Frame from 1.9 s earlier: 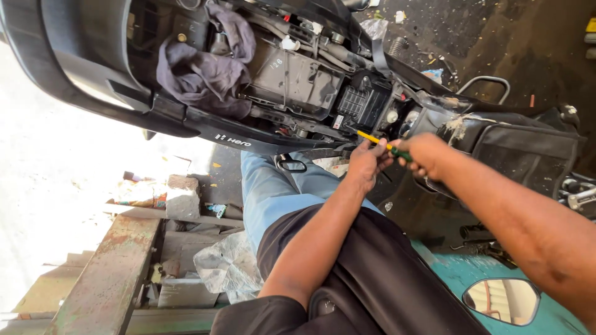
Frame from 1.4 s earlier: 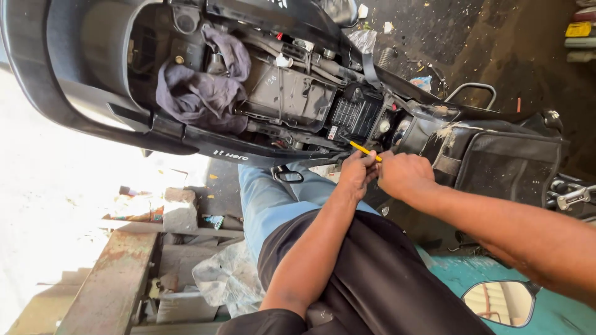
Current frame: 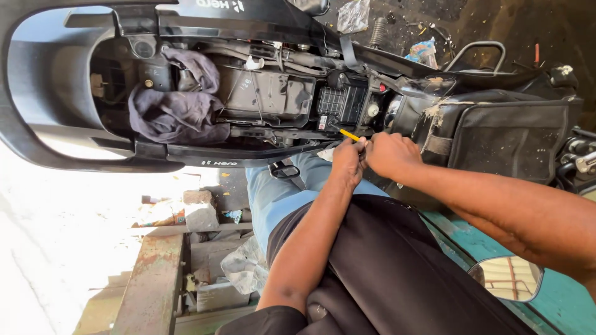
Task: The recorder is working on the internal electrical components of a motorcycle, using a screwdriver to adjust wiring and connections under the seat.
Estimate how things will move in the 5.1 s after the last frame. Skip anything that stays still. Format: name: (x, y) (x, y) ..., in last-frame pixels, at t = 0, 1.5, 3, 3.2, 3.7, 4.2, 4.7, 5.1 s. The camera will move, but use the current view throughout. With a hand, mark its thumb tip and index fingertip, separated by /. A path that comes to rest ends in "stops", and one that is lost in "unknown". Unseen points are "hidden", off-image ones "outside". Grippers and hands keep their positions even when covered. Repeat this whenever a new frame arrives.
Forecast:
yellow screwdriver with green handle: (359, 140) (390, 107) (388, 89) (383, 113) (379, 225) (312, 286) outside outside
purple-grey cloth rag: (177, 107) (177, 107) (171, 89) (195, 70) (323, 114) (310, 200) (261, 120) (281, 133)
left hand: (362, 140)/(362, 138) (366, 89)/(375, 94) (226, 112)/(200, 73) (209, 108)/(202, 85) (332, 153)/(329, 148) (343, 274)/(346, 233) (6, 258)/(17, 228) outside
right hand: (367, 143)/(374, 149) (403, 125)/(401, 111) (399, 87)/(400, 91) (395, 126)/(397, 121) (388, 249)/(387, 237) (346, 290)/(359, 257) (192, 126)/(207, 86) (244, 127)/(234, 98)

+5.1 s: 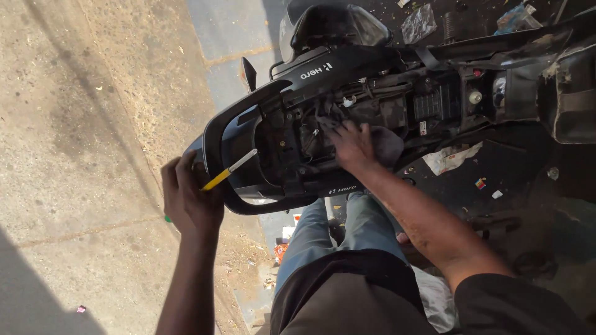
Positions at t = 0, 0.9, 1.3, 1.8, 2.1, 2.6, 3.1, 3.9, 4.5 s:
yellow screwdriver with green handle: (213, 182) (202, 135) (200, 134) (196, 134) (193, 134) (194, 129) (187, 128) (199, 133) (205, 136)
purple-grey cloth rag: (368, 141) (367, 130) (365, 128) (387, 131) (383, 133) (399, 126) (377, 96) (380, 118) (378, 125)
left hand: (210, 165)/(201, 152) (206, 130)/(200, 117) (205, 130)/(200, 120) (204, 123)/(200, 124) (202, 121)/(197, 127) (200, 121)/(194, 128) (197, 115)/(191, 125) (205, 133)/(196, 129) (208, 132)/(203, 131)
right hand: (340, 145)/(327, 126) (369, 131)/(365, 120) (371, 128)/(363, 120) (393, 133)/(387, 119) (387, 118)/(388, 103) (411, 130)/(411, 120) (387, 122)/(388, 106) (344, 145)/(352, 114) (336, 151)/(340, 134)

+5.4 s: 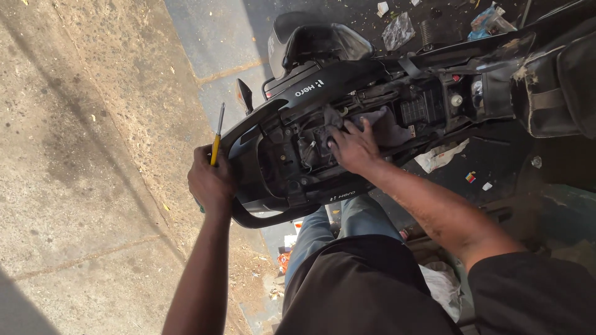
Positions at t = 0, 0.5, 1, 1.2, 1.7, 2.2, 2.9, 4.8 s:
yellow screwdriver with green handle: (214, 153) (213, 153) (198, 153) (190, 153) (193, 162) (186, 154) (184, 166) hidden
purple-grey cloth rag: (371, 128) (367, 143) (429, 142) (503, 165) (590, 152) outside outside (462, 140)
left hand: (220, 149)/(213, 149) (220, 143)/(216, 150) (206, 162)/(201, 168) (208, 141)/(203, 152) (203, 155)/(200, 168) (198, 149)/(192, 165) (191, 173)/(182, 179) unknown
right hand: (330, 145)/(331, 127) (362, 153)/(358, 155) (448, 159)/(440, 161) (423, 171)/(414, 172) (576, 208)/(565, 195) outside outside (455, 140)/(460, 133)

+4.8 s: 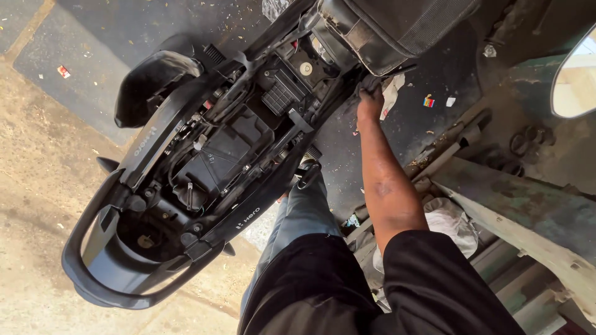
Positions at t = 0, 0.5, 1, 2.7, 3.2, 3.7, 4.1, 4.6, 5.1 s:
yellow screwdriver with green handle: hidden hidden (205, 334) outside outside outside outside outside (228, 325)
purple-grey cloth rag: (370, 86) (381, 81) (348, 111) (207, 207) (191, 154) (164, 69) outside outside (344, 180)
right hand: (362, 90)/(366, 80) (381, 79)/(385, 72) (337, 110)/(338, 107) (219, 216)/(205, 207) (411, 40)/(417, 10) outside outside outside (351, 166)/(350, 154)

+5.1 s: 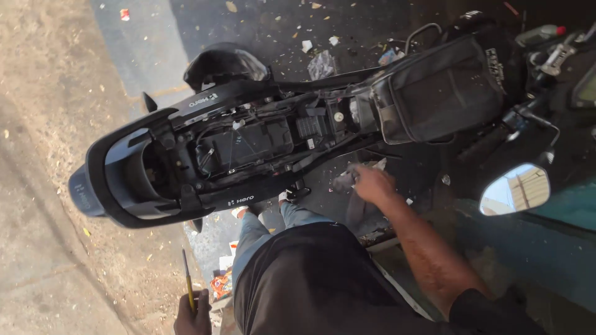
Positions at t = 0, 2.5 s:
yellow screwdriver with green handle: (191, 294) (426, 68)
purple-grey cloth rag: (352, 189) (446, 77)
left hand: (202, 295)/(201, 299) (111, 258)/(132, 263)
right hand: (358, 183)/(359, 177) (378, 106)/(387, 98)

